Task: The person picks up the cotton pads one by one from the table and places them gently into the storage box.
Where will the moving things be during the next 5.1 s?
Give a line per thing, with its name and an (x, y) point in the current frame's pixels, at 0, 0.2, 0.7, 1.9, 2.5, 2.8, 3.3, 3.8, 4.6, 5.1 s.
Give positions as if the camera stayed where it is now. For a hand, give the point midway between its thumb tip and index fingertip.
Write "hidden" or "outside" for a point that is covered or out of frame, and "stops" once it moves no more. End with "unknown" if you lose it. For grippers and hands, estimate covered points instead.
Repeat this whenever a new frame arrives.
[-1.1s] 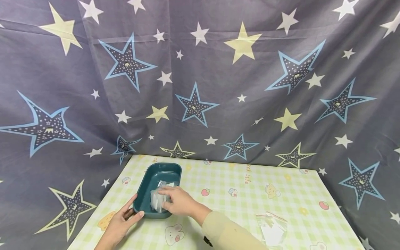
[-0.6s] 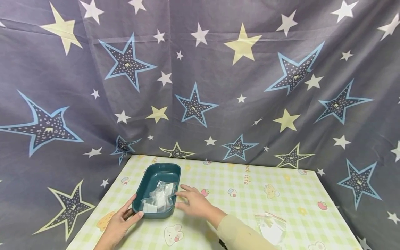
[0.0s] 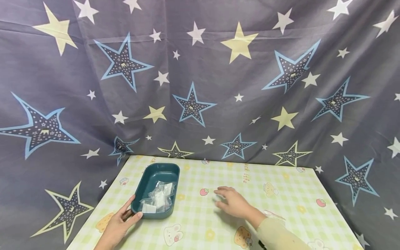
cotton pad in clear plastic bag: (274, 227) (274, 227) (274, 227) (266, 221) (256, 215) (252, 211) (240, 212) (219, 205) (169, 191) (152, 203)
cotton pad in clear plastic bag: (266, 232) (266, 232) (266, 232) (266, 232) (249, 221) (253, 219) stops
right hand: (210, 196) (229, 195) (258, 210) (254, 208) (254, 202) (251, 196) (236, 200) (219, 196) (167, 184) (151, 196)

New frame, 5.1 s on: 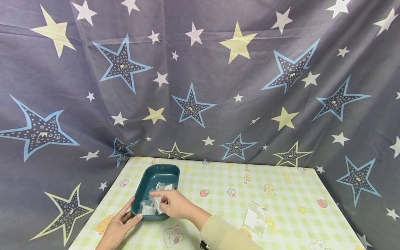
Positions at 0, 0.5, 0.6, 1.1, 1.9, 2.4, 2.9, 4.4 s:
cotton pad in clear plastic bag: (152, 205) (160, 199) (161, 198) (154, 204) stops
right hand: (151, 197) (160, 193) (162, 193) (154, 199) (181, 195) (249, 202) (246, 211) unknown

